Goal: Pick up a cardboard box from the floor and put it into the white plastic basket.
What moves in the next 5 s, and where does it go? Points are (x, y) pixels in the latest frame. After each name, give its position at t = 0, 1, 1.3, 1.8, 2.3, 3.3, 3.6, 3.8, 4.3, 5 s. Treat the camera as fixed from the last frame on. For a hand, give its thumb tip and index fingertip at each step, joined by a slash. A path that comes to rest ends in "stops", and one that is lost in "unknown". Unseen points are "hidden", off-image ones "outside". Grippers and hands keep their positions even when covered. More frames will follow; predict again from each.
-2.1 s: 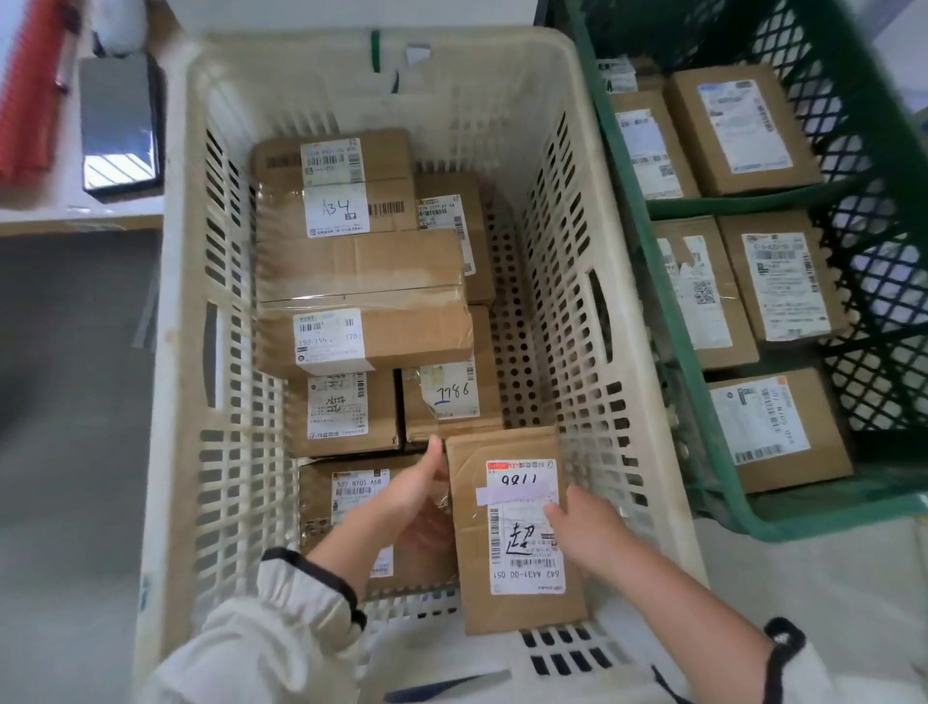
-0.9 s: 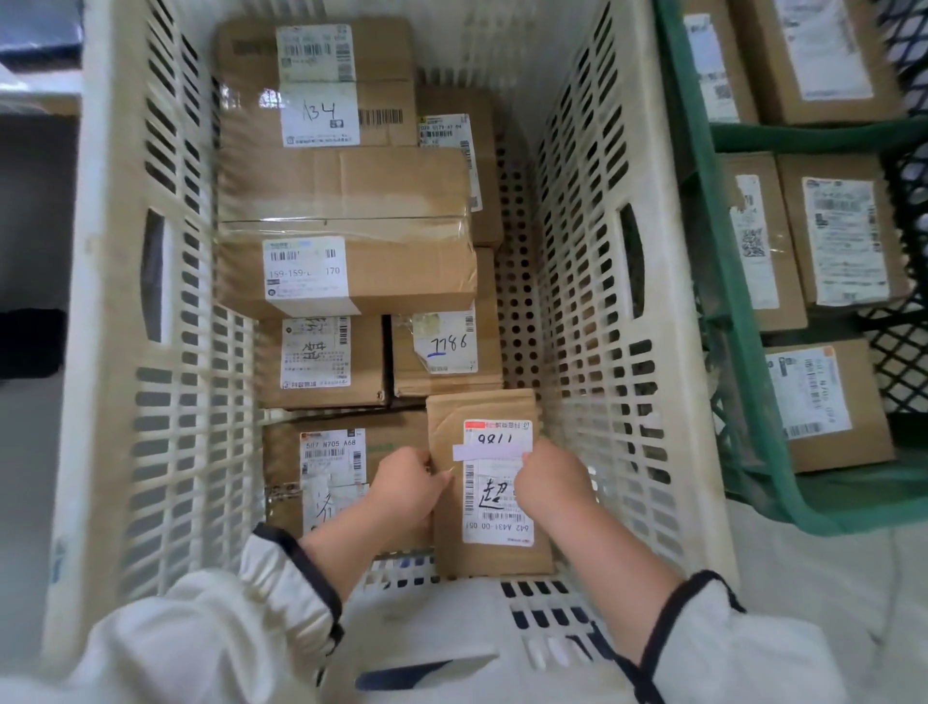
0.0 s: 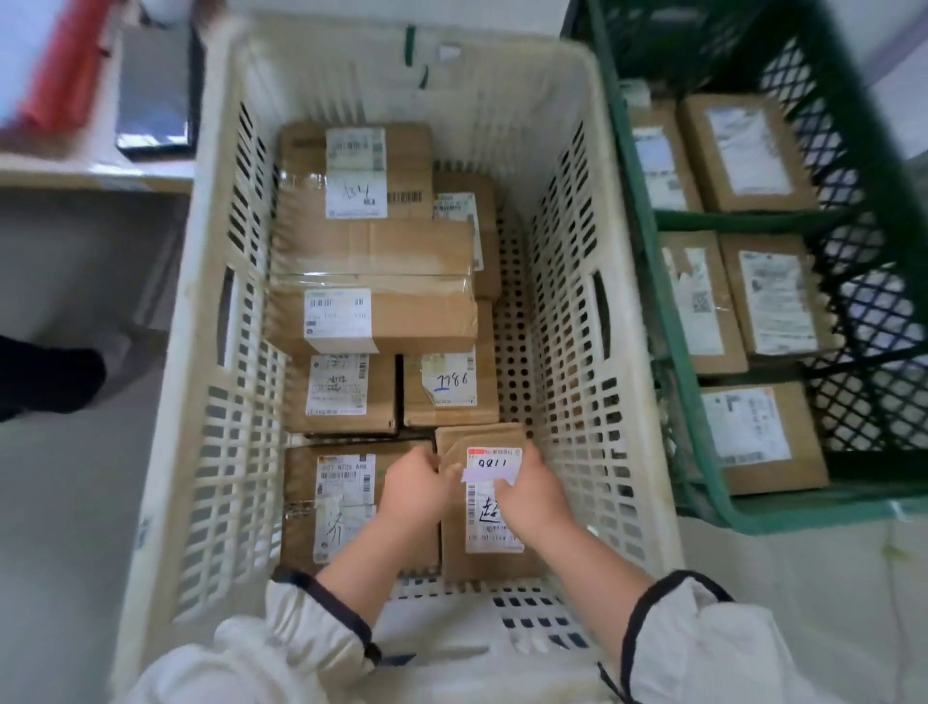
cardboard box marked 0011: (486, 502) outside hidden hidden hidden hidden hidden hidden hidden hidden

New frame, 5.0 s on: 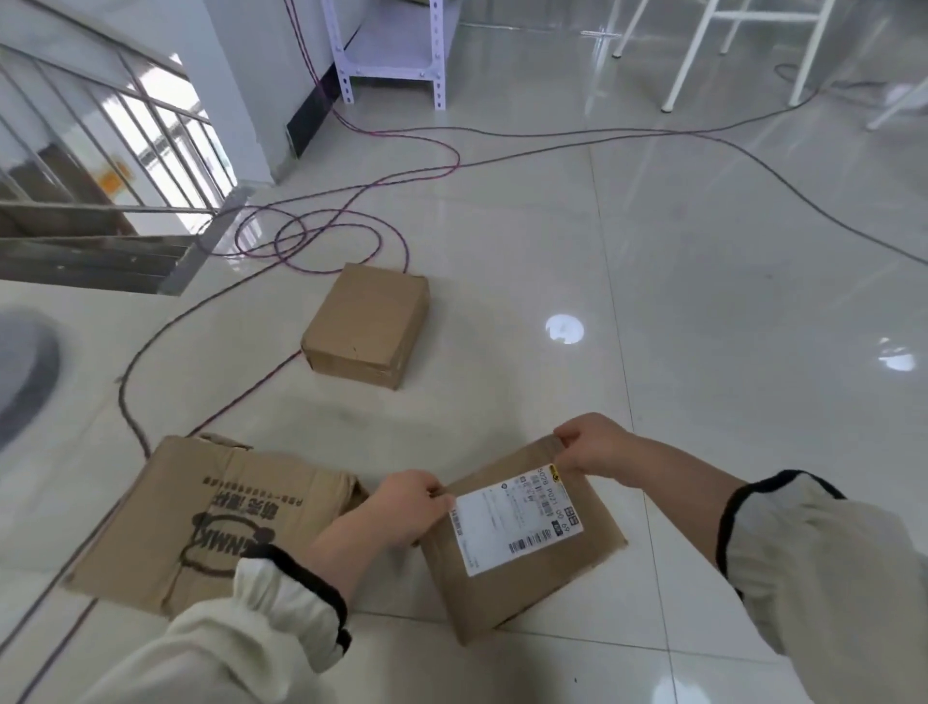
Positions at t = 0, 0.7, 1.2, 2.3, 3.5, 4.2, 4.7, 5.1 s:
cardboard box with red Samkoco lettering: (519, 531) (507, 510) (497, 501) hidden hidden hidden hidden hidden
left hand: (449, 495)/(438, 507) (460, 501)/(457, 488) (450, 505)/(445, 489) unknown
right hand: (562, 463)/(561, 447) (543, 496)/(524, 456) (538, 508)/(525, 499) unknown

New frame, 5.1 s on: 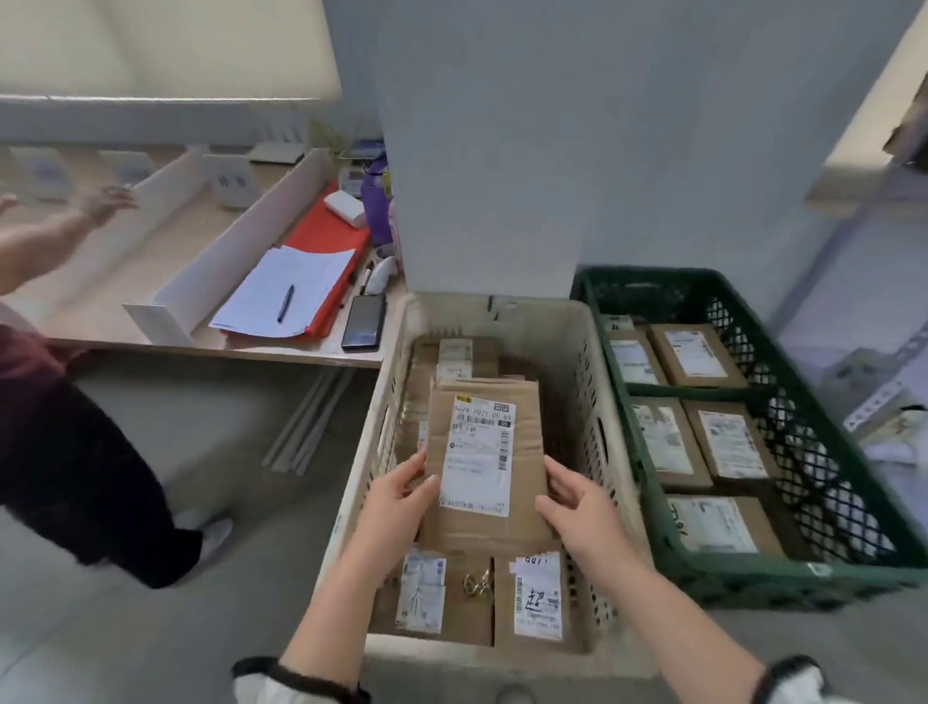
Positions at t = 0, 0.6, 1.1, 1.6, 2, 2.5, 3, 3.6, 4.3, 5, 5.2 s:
cardboard box with red Samkoco lettering: (484, 464) (428, 501) (422, 494) (417, 536) (414, 557) (411, 560) (421, 571) (421, 571) hidden hidden hidden
left hand: (438, 474)/(429, 441) (395, 519)/(388, 494) (390, 525)/(386, 491) (381, 566)/(381, 530) (375, 589)/(385, 544) (371, 595)/(384, 543) (428, 505)/(424, 445) (453, 485)/(408, 422) unknown
right hand: (536, 501)/(541, 453) (463, 536)/(464, 505) (454, 527)/(453, 497) (453, 563)/(447, 537) (453, 572)/(452, 559) (447, 572)/(454, 566) (452, 520)/(458, 460) (484, 477)/(469, 390) outside unknown

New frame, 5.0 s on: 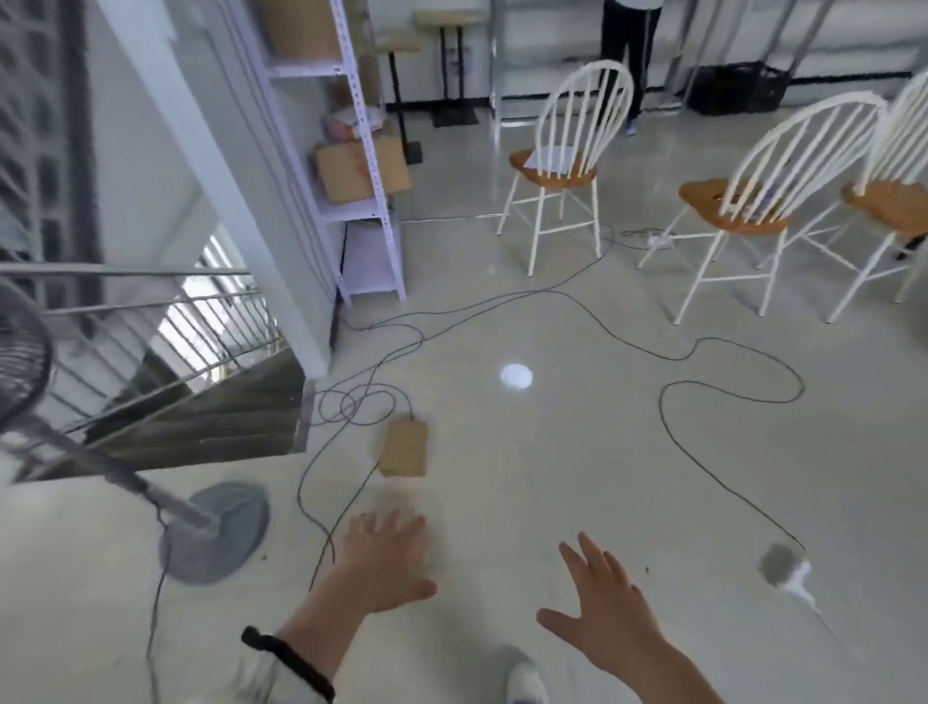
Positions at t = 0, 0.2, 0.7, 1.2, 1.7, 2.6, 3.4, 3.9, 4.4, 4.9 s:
GNMK cardboard box marked 7786: hidden (384, 539) (384, 539) (393, 539) (400, 529) (394, 538) (404, 541) (381, 516) (347, 458) (343, 450)
left hand: (437, 585)/(424, 511) (417, 543)/(398, 497) (370, 559)/(349, 537) (378, 550)/(354, 539) (383, 549)/(381, 545) (366, 564)/(367, 566) (389, 556)/(385, 543) (364, 539)/(362, 520) (318, 502)/(292, 465) (305, 489)/(288, 436)
right hand: (534, 607)/(562, 535) (505, 549)/(517, 495) (427, 541)/(440, 520) (419, 504)/(415, 515) (430, 523)/(426, 511) (442, 505)/(441, 503) (428, 536)/(423, 535) (415, 506)/(409, 523) (410, 461)/(397, 475) (413, 466)/(392, 455)

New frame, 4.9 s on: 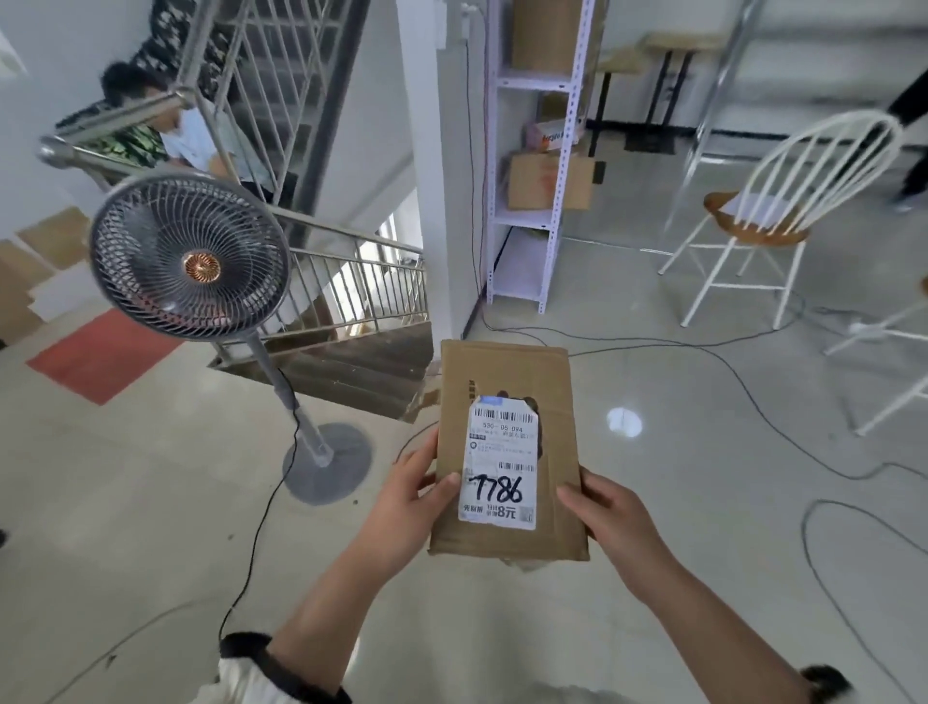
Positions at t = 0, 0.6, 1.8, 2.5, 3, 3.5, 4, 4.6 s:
GNMK cardboard box marked 7786: (508, 451) (759, 575) hidden hidden hidden hidden hidden hidden
left hand: (460, 470)/(461, 419) (671, 545)/(701, 479) unknown
right hand: (556, 491)/(541, 472) (810, 693)/(802, 646) unknown

